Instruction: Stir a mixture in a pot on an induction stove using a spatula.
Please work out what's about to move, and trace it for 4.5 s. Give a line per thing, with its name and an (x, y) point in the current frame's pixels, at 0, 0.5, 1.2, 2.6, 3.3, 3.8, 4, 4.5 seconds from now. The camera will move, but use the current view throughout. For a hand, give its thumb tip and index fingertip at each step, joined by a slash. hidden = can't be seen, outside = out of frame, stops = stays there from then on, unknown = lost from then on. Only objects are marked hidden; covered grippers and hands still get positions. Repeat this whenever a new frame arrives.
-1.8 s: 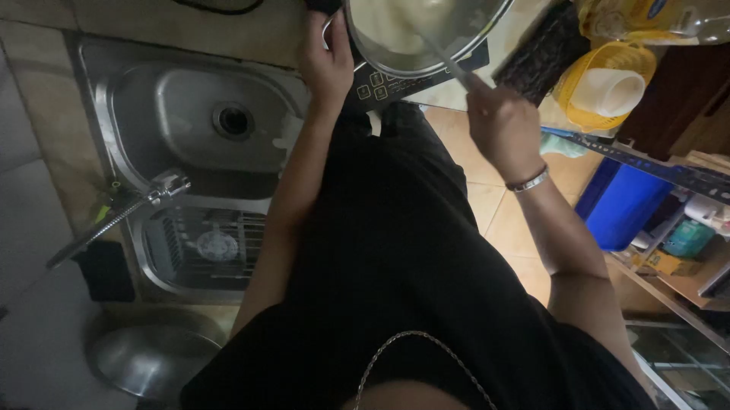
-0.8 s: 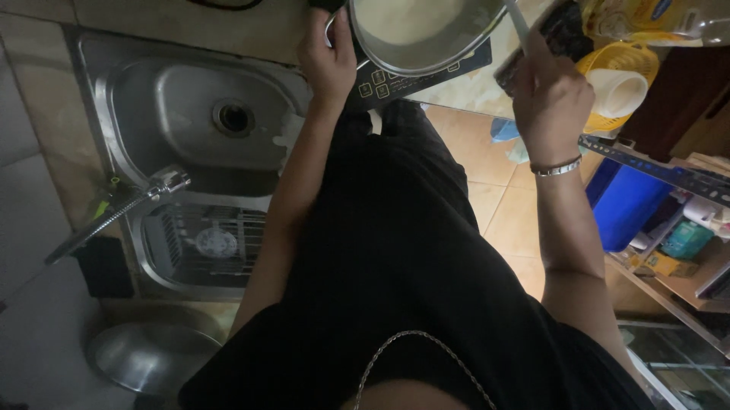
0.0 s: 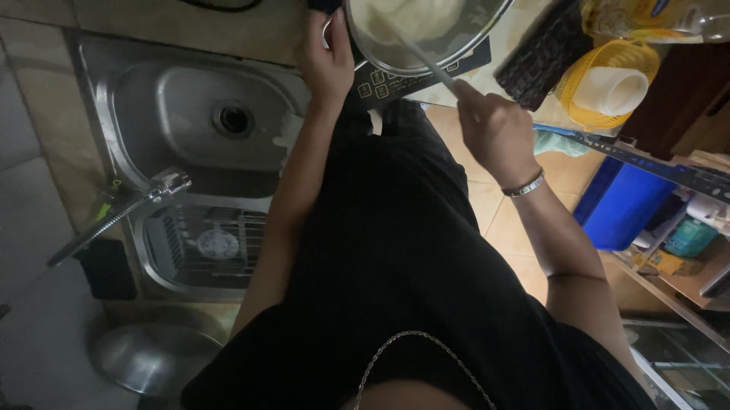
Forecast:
pale green spatula: (423, 58) (512, 22) (427, 59) (421, 58) (499, 21) (455, 53) (433, 56) (480, 38)
right hand: (461, 104)/(455, 84) (532, 62)/(527, 35) (462, 103)/(457, 82) (456, 99)/(452, 77) (528, 63)/(521, 46) (484, 90)/(480, 77) (462, 99)/(459, 74) (507, 75)/(503, 64)

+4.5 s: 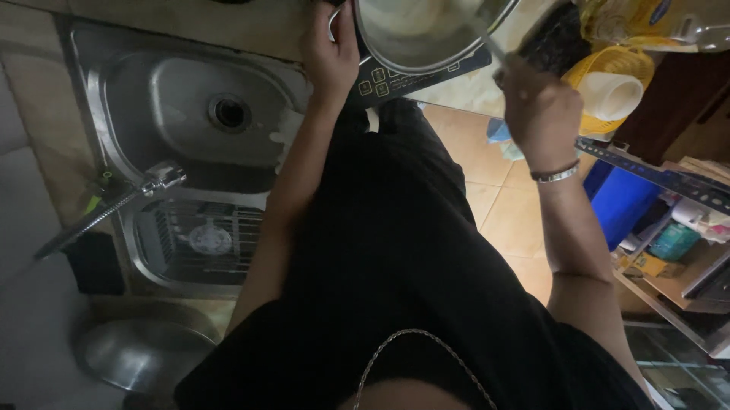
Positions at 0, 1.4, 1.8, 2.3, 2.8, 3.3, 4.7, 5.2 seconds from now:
pale green spatula: (486, 38) (495, 29) (474, 41) (435, 57) (516, 25) (428, 64) (431, 61) (521, 20)
right hand: (512, 75)/(508, 64) (517, 73)/(513, 58) (499, 80)/(492, 68) (468, 104)/(462, 82) (533, 62)/(529, 47) (462, 109)/(459, 89) (466, 106)/(461, 83) (532, 67)/(533, 34)

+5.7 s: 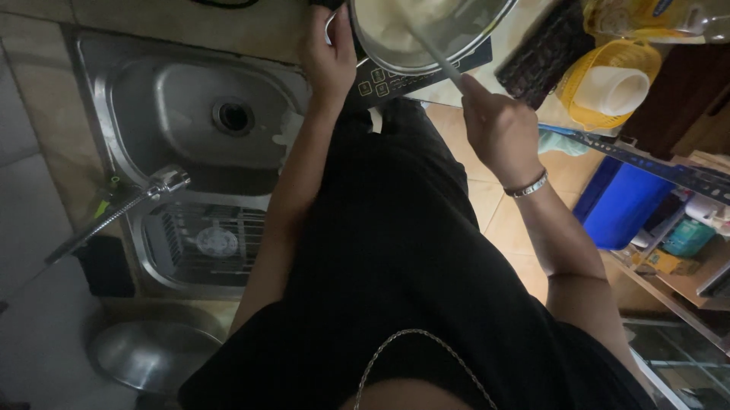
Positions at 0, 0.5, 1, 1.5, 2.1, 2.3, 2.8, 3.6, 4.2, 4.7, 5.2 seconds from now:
pale green spatula: (432, 50) (487, 32) (453, 51) (474, 40) (456, 50) (429, 58) (506, 22) (424, 60) (531, 18) (427, 52) (483, 35)
right hand: (466, 100)/(461, 79) (511, 71)/(507, 57) (487, 93)/(483, 78) (506, 77)/(496, 66) (485, 90)/(478, 69) (462, 102)/(458, 78) (528, 63)/(522, 44) (456, 108)/(454, 84) (543, 61)/(539, 30) (459, 101)/(457, 76) (505, 75)/(504, 58)

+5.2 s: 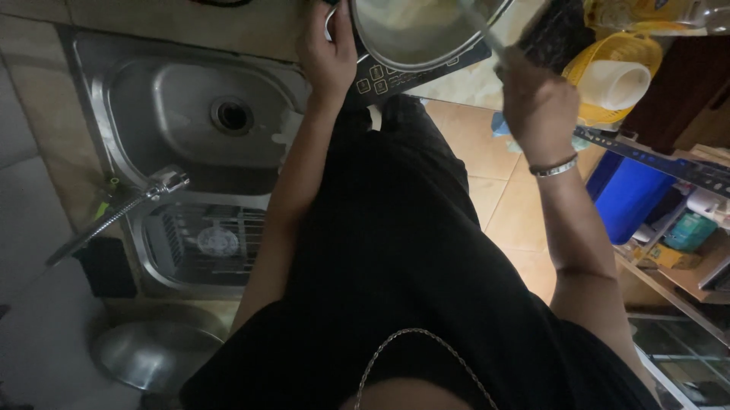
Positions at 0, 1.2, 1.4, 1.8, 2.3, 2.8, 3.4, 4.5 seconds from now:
pale green spatula: (485, 31) (461, 49) (517, 19) (471, 40) (432, 61) (512, 15) (530, 8) (486, 32)
right hand: (508, 72)/(507, 54) (491, 86)/(487, 71) (536, 58)/(530, 39) (499, 80)/(493, 68) (462, 99)/(458, 79) (539, 53)/(530, 33) (551, 44)/(542, 18) (510, 71)/(513, 78)

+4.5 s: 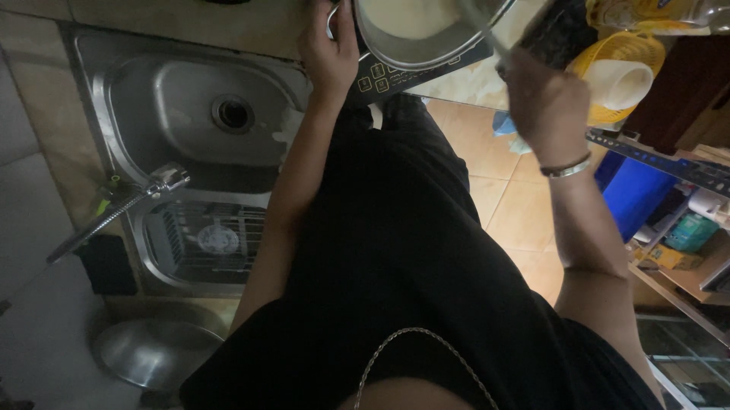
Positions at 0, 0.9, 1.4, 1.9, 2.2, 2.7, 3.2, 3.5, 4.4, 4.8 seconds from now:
pale green spatula: (486, 31) (496, 26) (490, 31) (434, 58) (489, 29) (484, 31) (432, 54) (470, 41) (432, 55) (471, 47)
right hand: (510, 70)/(514, 77) (525, 62)/(523, 64) (513, 70)/(511, 65) (468, 91)/(464, 80) (516, 64)/(512, 58) (505, 67)/(506, 64) (463, 98)/(463, 77) (500, 78)/(498, 76) (461, 101)/(461, 81) (495, 79)/(494, 72)

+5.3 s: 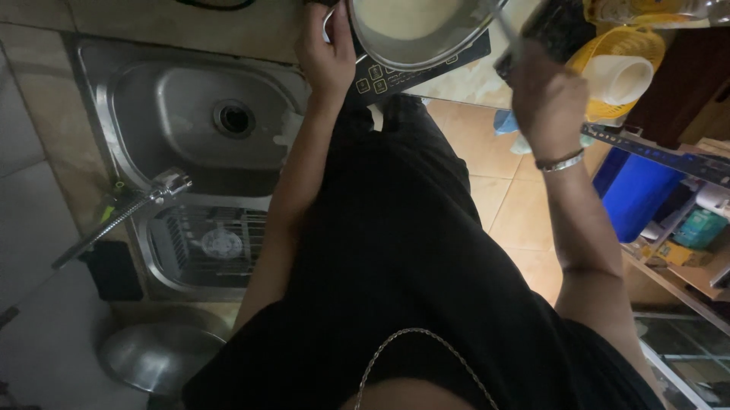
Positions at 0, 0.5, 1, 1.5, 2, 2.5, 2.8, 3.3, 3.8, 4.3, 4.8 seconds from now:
pale green spatula: (503, 23) (422, 61) (426, 54) (440, 49) (472, 34) (524, 17) (532, 13) (542, 11) hidden hidden hidden
right hand: (524, 65)/(522, 60) (452, 99)/(451, 83) (453, 88)/(452, 74) (470, 84)/(473, 82) (508, 68)/(510, 59) (537, 45)/(537, 28) (539, 35)/(540, 13) (549, 28)/(548, 7) (534, 16)/(531, 3) (534, 5)/(534, 6) (537, 4)/(539, 9)

